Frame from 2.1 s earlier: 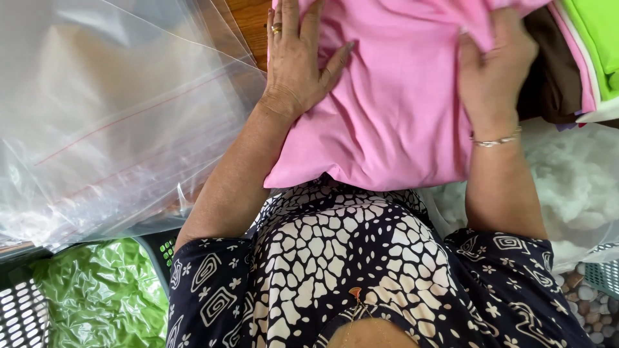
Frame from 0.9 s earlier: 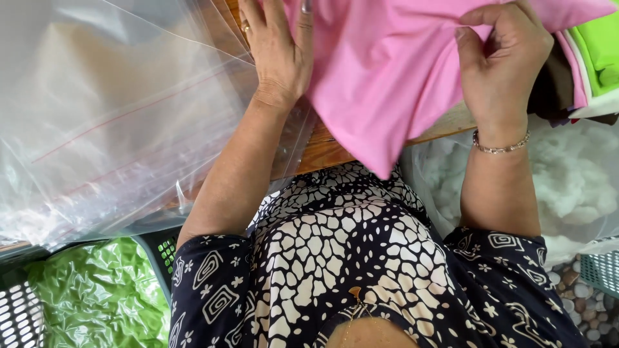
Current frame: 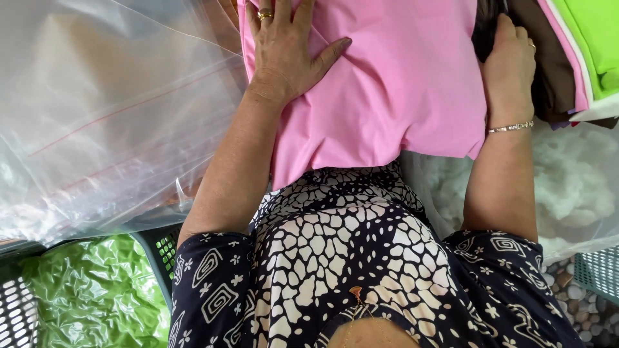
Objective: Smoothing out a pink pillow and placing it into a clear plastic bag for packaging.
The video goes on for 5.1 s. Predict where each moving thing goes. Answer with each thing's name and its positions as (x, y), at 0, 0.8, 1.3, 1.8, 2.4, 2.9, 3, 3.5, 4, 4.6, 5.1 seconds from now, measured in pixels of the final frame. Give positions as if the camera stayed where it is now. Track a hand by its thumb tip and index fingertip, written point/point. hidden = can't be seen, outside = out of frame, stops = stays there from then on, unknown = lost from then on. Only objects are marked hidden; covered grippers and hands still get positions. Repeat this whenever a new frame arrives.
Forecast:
dark feather duster: (486, 27) (326, 27) (328, 16) (478, 8) (477, 6) (477, 6) (496, 9) (422, 6) (320, 40) (452, 18) (503, 27)
left hand: (348, 40)/outside (337, 54)/(324, 1) (344, 62)/(330, 4) (348, 62)/outside (348, 61)/(328, 1) (348, 57)/outside (349, 58)/outside (348, 58)/outside (343, 56)/(320, 12) (348, 58)/outside (348, 58)/outside
right hand: (502, 43)/(500, 19) (399, 80)/(389, 39) (422, 60)/(400, 27) (499, 25)/outside (496, 12)/(492, 3) (501, 13)/(493, 11) (522, 12)/(517, 13) (454, 20)/outside (398, 76)/(389, 45) (481, 73)/(476, 29) (520, 53)/(524, 13)

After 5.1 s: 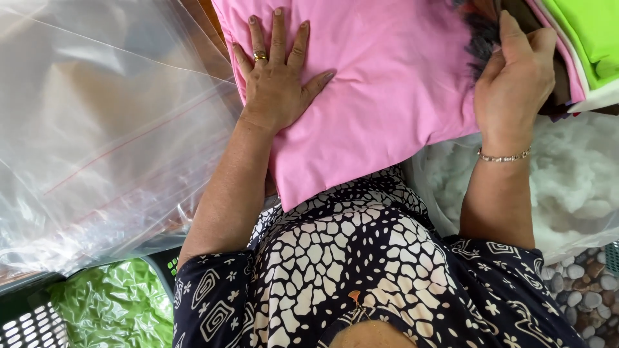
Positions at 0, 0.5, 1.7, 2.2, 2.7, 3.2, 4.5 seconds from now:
pink pillow: (366, 72) (366, 72) (369, 75) (354, 78) stops
dark feather duster: (482, 29) (469, 22) (381, 15) (480, 7) (428, 10) (404, 18) (482, 23)
left hand: (331, 74)/(305, 20) (333, 72)/(307, 18) (321, 61)/(310, 35) (325, 67)/(302, 21) (319, 66)/(293, 22) (318, 60)/(291, 17) (314, 49)/(257, 9)
right hand: (502, 53)/(501, 14) (496, 62)/(493, 24) (450, 85)/(451, 66) (505, 29)/outside (457, 27)/(449, 10) (455, 51)/(442, 28) (499, 42)/(499, 38)

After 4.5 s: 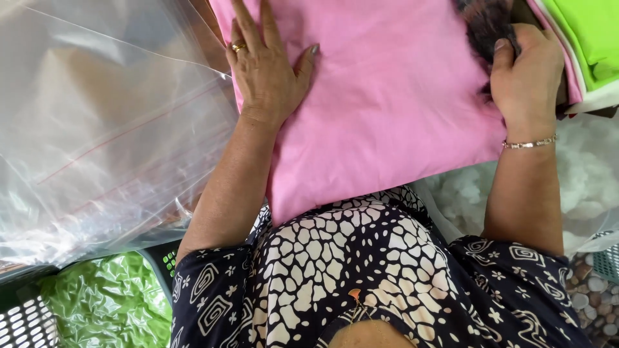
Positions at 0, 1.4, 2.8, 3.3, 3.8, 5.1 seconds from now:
pink pillow: (363, 82) (363, 82) (364, 55) (361, 58) (372, 36) (366, 50)
dark feather duster: (486, 24) (489, 15) hidden hidden hidden (414, 19)
left hand: (319, 44)/(263, 1) (344, 72)/(322, 21) (296, 24)/outside (305, 61)/(313, 63) (318, 28)/(319, 35) (341, 61)/(307, 21)
right hand: (502, 44)/(502, 40) (515, 49)/(509, 15) unknown

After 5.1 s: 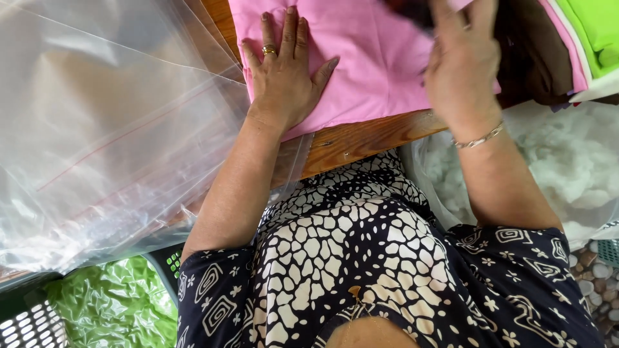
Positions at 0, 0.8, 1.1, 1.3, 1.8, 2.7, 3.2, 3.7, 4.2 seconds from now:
pink pillow: (363, 43) (334, 49) (333, 64) (328, 70) (329, 60) (325, 63) (317, 74) stops
dark feather duster: (411, 10) (366, 14) (350, 16) (339, 17) (469, 8) (426, 14) (334, 33) (435, 26) (326, 47)
left hand: (338, 56)/(301, 16) (352, 89)/(347, 101) (342, 54)/(337, 67) (310, 54)/(293, 16) (348, 63)/(307, 15) (289, 45)/(296, 42) (310, 61)/(298, 41) (338, 91)/(337, 39) (332, 90)/(318, 96)
right hand: (448, 42)/outside (451, 0)/outside outside/(443, 1) (403, 52)/(387, 25) (488, 16)/outside (427, 43)/(434, 18) (376, 92)/(381, 85) (476, 52)/(462, 27) (425, 71)/(400, 53)

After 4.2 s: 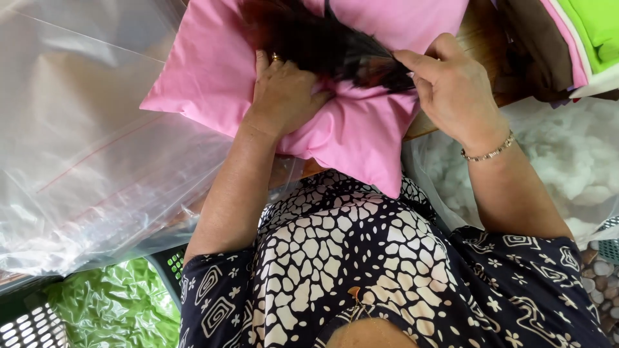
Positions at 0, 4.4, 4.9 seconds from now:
clear plastic bag: (121, 116) (113, 135) (142, 133)
left hand: (331, 89)/(317, 96) (379, 22)/(357, 45) (322, 56)/(285, 13)
right hand: (423, 70)/(398, 52) (250, 81)/(265, 102) (306, 0)/(333, 29)

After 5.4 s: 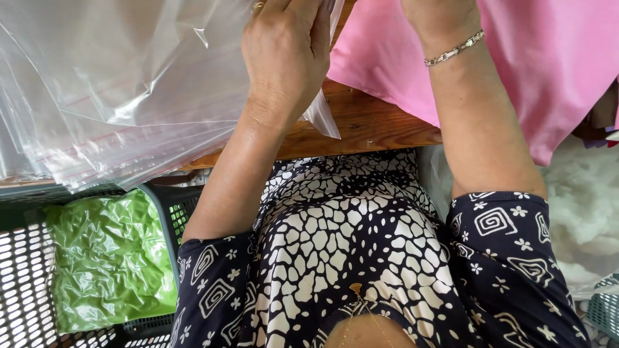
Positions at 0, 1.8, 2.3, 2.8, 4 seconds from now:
clear plastic bag: (184, 53) (223, 43) (218, 45) (220, 51) (218, 52)
left hand: (320, 2)/(315, 20) (382, 57)/(389, 2) (375, 61)/(410, 31) (383, 68)/(408, 31) (359, 49)/(357, 36)

